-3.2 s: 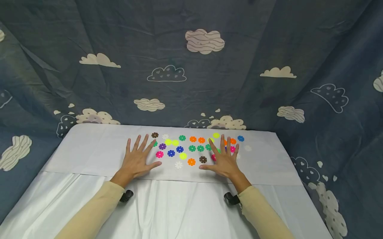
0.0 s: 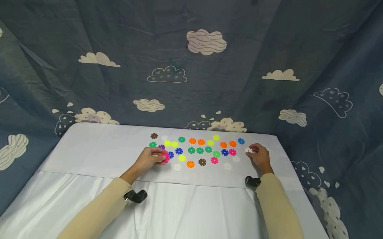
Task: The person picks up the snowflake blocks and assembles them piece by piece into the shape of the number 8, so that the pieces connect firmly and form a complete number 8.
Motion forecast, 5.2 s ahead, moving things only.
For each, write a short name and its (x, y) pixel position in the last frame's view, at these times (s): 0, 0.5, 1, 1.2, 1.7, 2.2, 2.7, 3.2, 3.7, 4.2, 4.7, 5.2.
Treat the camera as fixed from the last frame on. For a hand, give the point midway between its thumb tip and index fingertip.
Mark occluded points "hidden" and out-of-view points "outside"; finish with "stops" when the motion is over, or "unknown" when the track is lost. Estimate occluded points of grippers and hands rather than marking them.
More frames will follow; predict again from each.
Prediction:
pink snowflake block: (165, 157) (168, 159) (171, 159) (171, 158) (172, 158) (172, 159) (172, 161) (174, 164) (171, 167) (161, 169) stops
white snowflake block: (248, 151) (241, 150) (206, 151) (191, 150) (179, 152) (177, 154) (176, 156) (178, 158) (176, 161) (164, 163) stops
orange snowflake block: (190, 165) (190, 165) (190, 165) (190, 165) (190, 165) (190, 165) (190, 165) (190, 165) (190, 165) (190, 165) (189, 163) (170, 157)
left hand: (172, 154) (174, 156) (177, 157) (177, 155) (178, 154) (178, 155) (178, 157) (181, 159) (183, 162) (171, 162) stops
right hand: (253, 149) (247, 148) (212, 149) (199, 149) (186, 150) (184, 152) (184, 155) (186, 157) (183, 159) (196, 163) (195, 162) (176, 153)

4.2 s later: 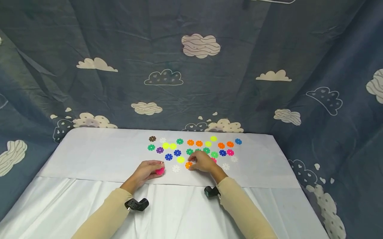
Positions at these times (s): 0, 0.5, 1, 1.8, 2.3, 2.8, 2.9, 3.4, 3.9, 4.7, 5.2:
orange snowflake block: (189, 165) (187, 164) (168, 158) (162, 159) (162, 160) stops
white snowflake block: (176, 169) (176, 169) (176, 169) (176, 169) (176, 169) (176, 169) (176, 169) (176, 169) (175, 168) (166, 157) (165, 157)
right hand: (194, 164) (193, 163) (174, 154) (168, 156) (168, 157) (168, 158) (168, 158) (179, 160) (182, 168) (173, 155) (172, 155)

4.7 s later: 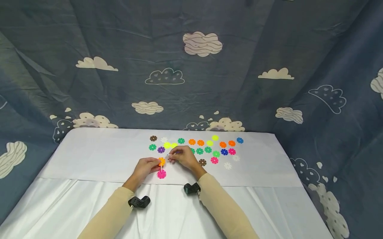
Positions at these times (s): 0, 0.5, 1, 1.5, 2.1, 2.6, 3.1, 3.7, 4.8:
pink snowflake block: (162, 174) (161, 174) (161, 174) (160, 176) (165, 181) (168, 178) (168, 178) (168, 179) (174, 178)
white snowflake block: (162, 168) (161, 168) (161, 168) (160, 170) (163, 175) (164, 174) (164, 174) (164, 175) (169, 176)
orange snowflake block: (162, 161) (162, 162) (162, 162) (161, 163) (161, 170) (160, 169) (161, 170) (161, 170) (163, 172)
white snowflake block: (168, 157) (167, 158) (166, 158) (165, 159) (164, 160) (161, 162) stops
dark blue snowflake block: hidden hidden hidden hidden hidden (169, 156) (166, 156) (163, 156) (160, 160)
right hand: (175, 155) (174, 155) (173, 155) (172, 157) (172, 157) (175, 156) (172, 151) (169, 153) (166, 156)

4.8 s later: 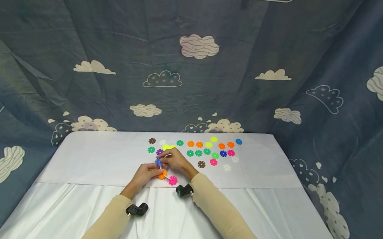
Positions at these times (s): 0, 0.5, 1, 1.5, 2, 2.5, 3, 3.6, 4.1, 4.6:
pink snowflake block: (173, 181) (175, 180) (174, 180) (174, 181) (175, 180) (172, 184) (178, 182) (181, 171) (183, 172) (184, 173)
white snowflake block: (168, 178) (169, 179) (168, 179) (168, 179) (169, 179) (167, 182) (172, 183) (176, 174) (178, 175) (178, 176)
orange snowflake block: (162, 175) (163, 176) (163, 176) (163, 176) (163, 176) (161, 178) (166, 181) (170, 176) stops
white snowflake block: (160, 167) (161, 169) (161, 169) (161, 169) (160, 170) (159, 172) (163, 175) (164, 175) (167, 176) (167, 176)
dark blue snowflake block: (159, 162) (158, 163) (159, 163) (159, 163) (159, 163) (159, 165) (160, 170) (158, 172) (161, 173) (162, 172)
brown snowflake block: (201, 164) (201, 163) (201, 163) (180, 158) (163, 158) (161, 160) (160, 164) (156, 165) (159, 166) (161, 165)
neon yellow snowflake block: hidden (180, 162) (180, 162) (180, 162) (180, 162) (180, 162) (180, 162) (180, 162) (181, 159) (162, 158)
right hand: (165, 159) (179, 156) (206, 164) (186, 157) (171, 156) (168, 159) (167, 161) (185, 160) (185, 157) (169, 154)

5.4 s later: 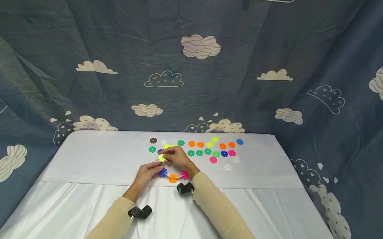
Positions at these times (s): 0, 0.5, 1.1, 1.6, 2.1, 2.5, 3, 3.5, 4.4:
pink snowflake block: (185, 175) (184, 176) (175, 176) (175, 177) (174, 175) (174, 176) (175, 177) (178, 178) (177, 180)
white snowflake block: (179, 177) (178, 179) (168, 177) (168, 177) (168, 177) (168, 177) (168, 177) (171, 179) (171, 181)
orange snowflake block: (173, 178) (172, 180) (162, 177) (163, 176) (162, 175) (161, 174) (162, 177) (166, 178) (164, 180)
white snowflake block: (168, 176) (166, 176) (157, 173) (158, 172) (157, 172) (157, 172) (157, 173) (161, 175) (160, 176)
dark blue snowflake block: (163, 173) (162, 174) (154, 170) (154, 169) (153, 168) (153, 169) (154, 170) (158, 171) (157, 172)
brown snowflake block: (162, 165) (161, 166) (153, 162) (154, 161) (154, 160) (154, 160) (155, 161) (158, 163) (157, 165)
neon yellow snowflake block: (162, 158) (161, 159) (144, 189) (144, 189) (144, 189) (145, 194) (159, 165) (161, 155) (158, 157)
left hand: (168, 164) (169, 165) (162, 160) (162, 159) (161, 160) (161, 160) (162, 160) stops
right hand: (167, 155) (167, 156) (170, 158) (164, 167) (152, 188) (151, 192) (164, 164) (167, 153) (165, 154)

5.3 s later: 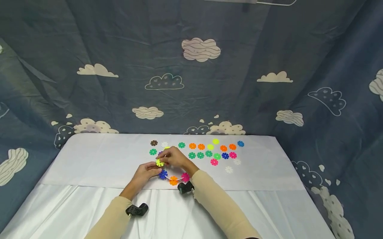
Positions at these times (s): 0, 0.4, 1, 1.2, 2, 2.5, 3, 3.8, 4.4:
pink snowflake block: (186, 177) (187, 175) (187, 175) (187, 175) (187, 176) (185, 177) (185, 177) (188, 172) (188, 170)
brown snowflake block: (161, 169) (161, 171) (162, 171) (162, 171) (162, 172) (162, 171) (161, 172) (163, 176) (164, 176)
neon yellow snowflake block: (160, 162) (160, 165) (160, 165) (160, 165) (160, 165) (160, 165) (160, 166) (160, 172) (160, 172)
teal green snowflake block: (192, 155) (189, 156) (183, 158) (171, 159) (163, 160) (161, 160) (161, 162) stops
right hand: (165, 159) (183, 154) (189, 155) (177, 157) (168, 157) (167, 155) (166, 157) (187, 151) (205, 154)

